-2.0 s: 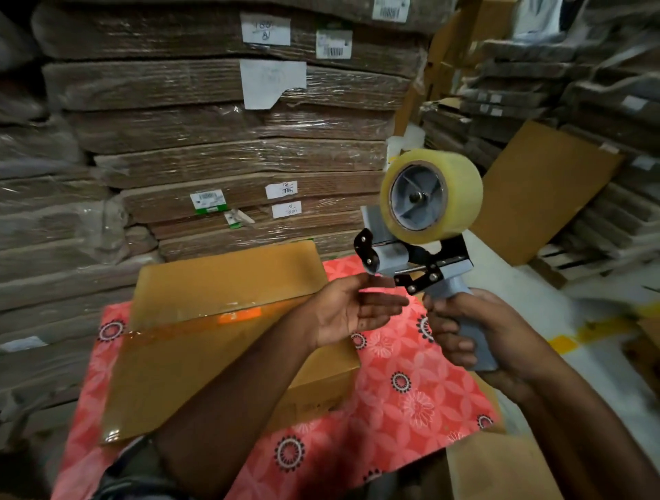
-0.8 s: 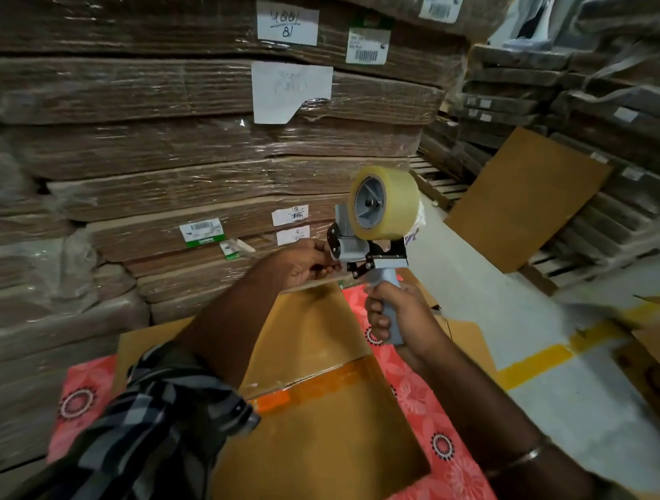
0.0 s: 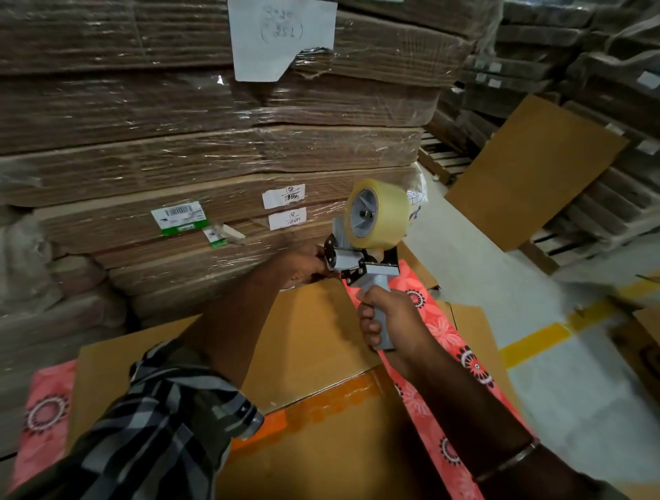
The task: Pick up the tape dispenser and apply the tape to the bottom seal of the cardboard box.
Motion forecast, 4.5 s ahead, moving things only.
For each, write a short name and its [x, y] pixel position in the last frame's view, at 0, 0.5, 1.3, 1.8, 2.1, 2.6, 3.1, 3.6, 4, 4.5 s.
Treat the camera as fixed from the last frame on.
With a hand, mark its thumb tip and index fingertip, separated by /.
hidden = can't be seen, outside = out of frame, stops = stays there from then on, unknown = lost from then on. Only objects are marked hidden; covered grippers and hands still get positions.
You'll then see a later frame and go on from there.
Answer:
tape dispenser with clear tape roll: [370, 246] [366, 251] [371, 263] [396, 296] [418, 326] [414, 330] [418, 360] [479, 474] [474, 475] [482, 498]
left hand: [332, 278]/[337, 268] [328, 281]/[333, 272] [322, 297]/[327, 283] [321, 296]/[334, 281] [323, 298]/[335, 284] [316, 307]/[354, 299] [331, 310]/[355, 298] [335, 322]/[358, 300] [330, 341]/[370, 308] [373, 371]/[384, 340]
right hand: [359, 299]/[366, 303] [356, 301]/[358, 305] [364, 316]/[365, 318] [387, 356]/[391, 363] [402, 390]/[408, 400] [402, 402]/[400, 402] [412, 440]/[402, 430] outside outside outside

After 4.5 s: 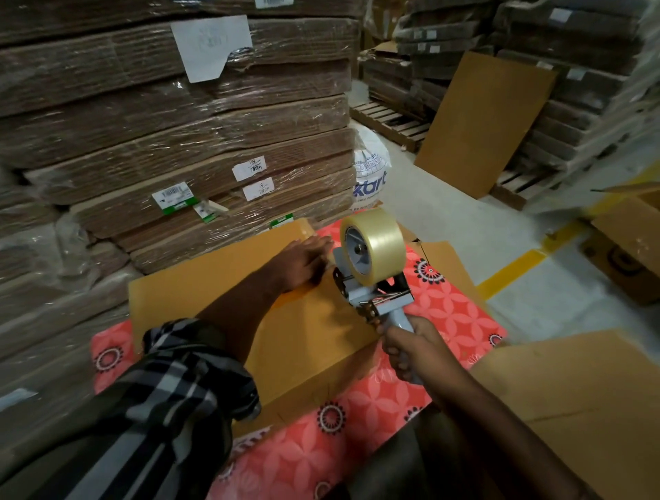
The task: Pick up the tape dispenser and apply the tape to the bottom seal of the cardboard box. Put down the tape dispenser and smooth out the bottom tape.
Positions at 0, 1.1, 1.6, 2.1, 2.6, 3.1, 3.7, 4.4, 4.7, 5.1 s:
tape dispenser with clear tape roll: [373, 276] [489, 429] [466, 429] [454, 420] [428, 393] [427, 369] [458, 387] [440, 313] [427, 314] [429, 304]
left hand: [325, 257]/[332, 240] [331, 260]/[332, 242] [335, 263]/[333, 241] [397, 332]/[396, 318] [386, 306]/[385, 300] [381, 290]/[380, 285] [382, 292]/[382, 284] [376, 285]/[374, 257] [354, 271]/[351, 245] [337, 269]/[335, 245]
right hand: [383, 335]/[379, 331] outside/[478, 490] [468, 498]/[458, 487] [450, 476]/[446, 474] [425, 445]/[430, 448] [414, 409]/[417, 412] [458, 439]/[459, 438] [445, 347]/[462, 344] [434, 353]/[453, 346] [423, 331]/[422, 309]

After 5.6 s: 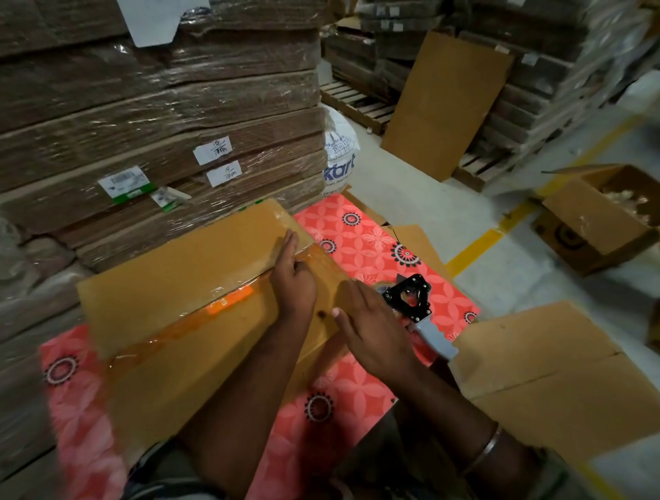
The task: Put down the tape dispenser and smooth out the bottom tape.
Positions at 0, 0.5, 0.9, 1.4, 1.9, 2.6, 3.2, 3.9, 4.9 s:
left hand: [295, 269]/[295, 239] [277, 255]/[270, 232] [272, 262]/[260, 241] stops
right hand: [337, 308]/[350, 280] [323, 265]/[328, 274] [295, 231]/[305, 252] [260, 210]/[271, 217] [256, 188]/[264, 204] [298, 237]/[295, 247] [371, 303]/[366, 313] [376, 309]/[369, 297] [377, 340]/[372, 312]

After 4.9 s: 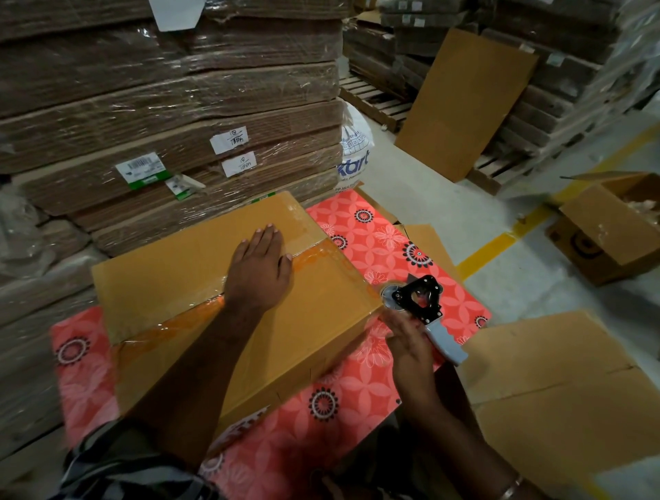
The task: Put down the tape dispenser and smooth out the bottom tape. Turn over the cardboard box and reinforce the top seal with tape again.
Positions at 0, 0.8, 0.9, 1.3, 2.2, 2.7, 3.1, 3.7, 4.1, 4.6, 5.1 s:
tape dispenser with clear tape roll: [419, 305] [419, 305] [419, 305] [419, 305] [419, 305] [419, 305] [419, 305] [420, 300] [425, 297] [422, 254] [367, 256]
left hand: [286, 256]/[275, 234] [286, 256]/[275, 233] [286, 257]/[275, 234] [287, 256]/[275, 233] [286, 254]/[273, 230] [286, 254]/[274, 230] [285, 254]/[275, 232] [280, 296]/[272, 268] [269, 359]/[252, 321] [139, 296]/[106, 271] [151, 260]/[127, 259]
right hand: [388, 340]/[384, 312] [371, 321]/[380, 322] [378, 316]/[384, 316] [366, 298]/[365, 276] [268, 184]/[287, 202] [277, 181]/[283, 186] [374, 220]/[373, 220] [420, 330]/[440, 321] [422, 335]/[437, 327] [411, 306]/[412, 308] [363, 321]/[364, 317]

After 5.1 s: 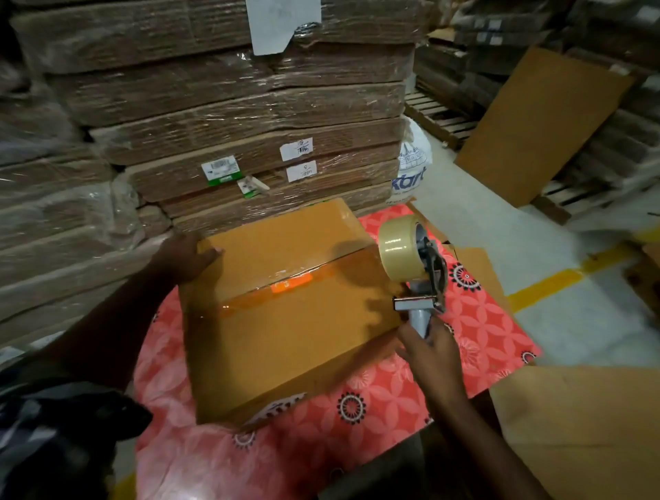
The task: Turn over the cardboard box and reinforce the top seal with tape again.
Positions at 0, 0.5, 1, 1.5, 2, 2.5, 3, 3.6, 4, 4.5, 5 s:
tape dispenser with clear tape roll: [415, 268] [338, 214] [404, 344] [402, 262] [408, 310] [342, 224] [399, 220] outside outside [598, 246] [406, 205]
cardboard box with orange tape: [292, 301] [263, 315] [268, 330] [276, 321] [274, 319] [280, 309] [276, 307] [280, 297] stops
left hand: [220, 248]/[200, 245] [178, 335]/[144, 358] [186, 387]/[151, 384] [300, 413]/[281, 463] [167, 311]/[143, 316] [190, 375]/[162, 396] [192, 338]/[175, 361] [396, 241]/[424, 255] [427, 282]/[438, 276] [387, 272]/[389, 257] [345, 247]/[362, 236]
right hand: [401, 331]/[403, 328] [343, 250]/[349, 251] [392, 402]/[388, 373] [386, 289]/[392, 278] [395, 363]/[398, 364] [357, 266]/[358, 263] [394, 265]/[383, 261] [505, 315]/[475, 297] [535, 330]/[499, 307] [475, 315]/[449, 298] [414, 308]/[398, 296]

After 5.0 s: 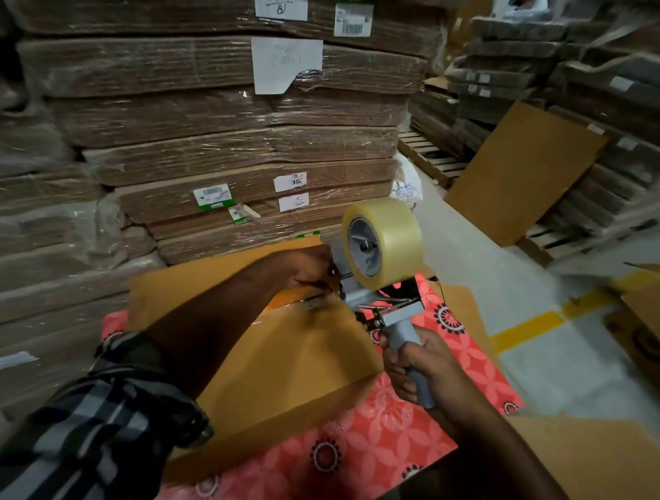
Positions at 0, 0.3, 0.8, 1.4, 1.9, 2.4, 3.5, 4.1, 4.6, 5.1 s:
tape dispenser with clear tape roll: [382, 279] [382, 268] [372, 251] [350, 238] [343, 243] [342, 244] [370, 285] [409, 348] [428, 393] [423, 398]
left hand: [329, 286]/[347, 276] [313, 268]/[330, 266] [313, 229]/[315, 230] [309, 233]/[313, 232] [313, 236]/[316, 228] [314, 235]/[311, 242] [314, 235]/[311, 243] [313, 234]/[313, 236] [313, 233]/[313, 232] [310, 234]/[310, 229]
right hand: [393, 363]/[377, 347] [378, 347]/[366, 331] [366, 316]/[356, 304] [342, 292]/[335, 283] [338, 295]/[331, 287] [337, 296]/[332, 286] [376, 345]/[381, 345] [408, 417]/[416, 435] [412, 473]/[417, 461] [416, 487]/[417, 483]

